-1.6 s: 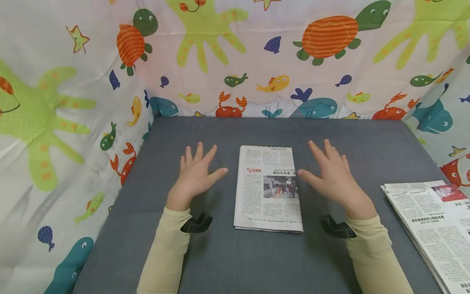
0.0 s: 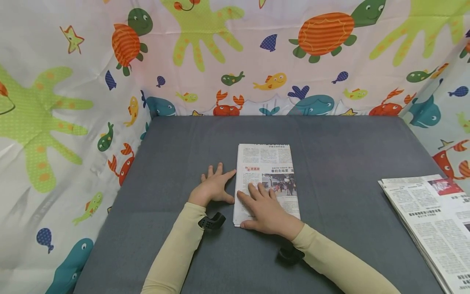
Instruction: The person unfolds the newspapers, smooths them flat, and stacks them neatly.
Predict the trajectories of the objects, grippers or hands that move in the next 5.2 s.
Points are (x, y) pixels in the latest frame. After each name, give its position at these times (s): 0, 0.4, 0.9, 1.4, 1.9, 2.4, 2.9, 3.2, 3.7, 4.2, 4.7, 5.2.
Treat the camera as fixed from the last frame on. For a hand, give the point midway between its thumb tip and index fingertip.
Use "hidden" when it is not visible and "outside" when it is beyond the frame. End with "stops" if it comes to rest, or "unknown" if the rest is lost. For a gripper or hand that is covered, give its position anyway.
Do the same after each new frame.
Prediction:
newspaper with flower photo pages: (266, 185) (267, 185) (269, 185) (294, 183) (298, 184) (300, 186) (299, 184) (297, 183) (284, 175) (276, 172) stops
right hand: (241, 207) (247, 194) (284, 171) (350, 181) (356, 194) (352, 176) (302, 194) (302, 190) (290, 169) (277, 163) (293, 168) (325, 180)

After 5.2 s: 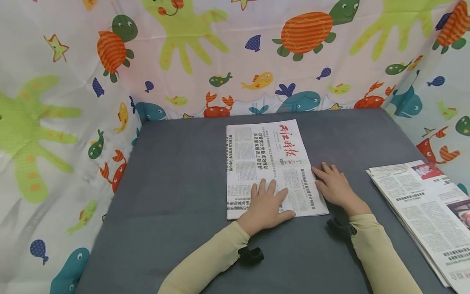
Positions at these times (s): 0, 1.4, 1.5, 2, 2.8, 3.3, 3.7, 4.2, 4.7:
newspaper with flower photo pages: (269, 167) (270, 166) (270, 166) (270, 166) (230, 165) stops
left hand: (293, 199) (311, 190) (306, 189) (294, 171) (163, 165) (156, 190) (128, 178) (229, 171) unknown
right hand: (315, 173) (318, 174) (318, 174) (316, 173) (310, 178) (311, 178) (312, 174) (286, 181) (281, 189)

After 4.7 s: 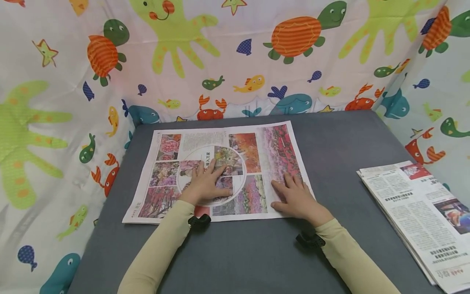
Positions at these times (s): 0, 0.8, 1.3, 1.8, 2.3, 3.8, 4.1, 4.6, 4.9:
newspaper with flower photo pages: (223, 170) (227, 188) (233, 194) (243, 190) hidden (243, 180) stops
right hand: (274, 190) (277, 175) (273, 165) (281, 175) unknown

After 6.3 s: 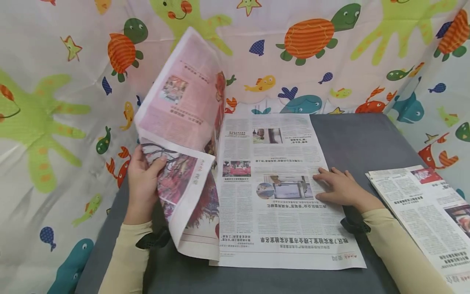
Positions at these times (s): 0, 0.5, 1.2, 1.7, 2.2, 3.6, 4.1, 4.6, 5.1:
newspaper with flower photo pages: (224, 176) (231, 179) (233, 179) stops
left hand: (164, 149) (143, 179) (141, 187) (136, 187) (112, 186) unknown
right hand: (314, 187) (330, 187) (331, 187) (332, 187) (333, 187) (305, 172) stops

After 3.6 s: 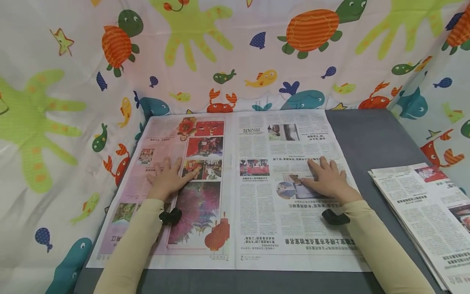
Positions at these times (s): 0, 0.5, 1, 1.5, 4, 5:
newspaper with red and blue photos: (433, 212) (433, 212) (433, 212) (433, 212) (430, 192) (264, 175)
right hand: (306, 169) (306, 169) (306, 168) (307, 168) (448, 164) (284, 157)

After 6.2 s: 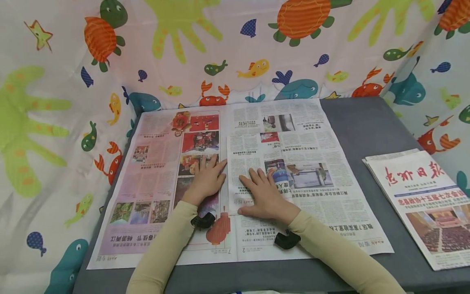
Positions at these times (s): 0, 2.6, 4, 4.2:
newspaper with red and blue photos: (259, 170) (291, 167) (279, 166) (271, 163)
right hand: (241, 192) (382, 166) (289, 166) (284, 158)

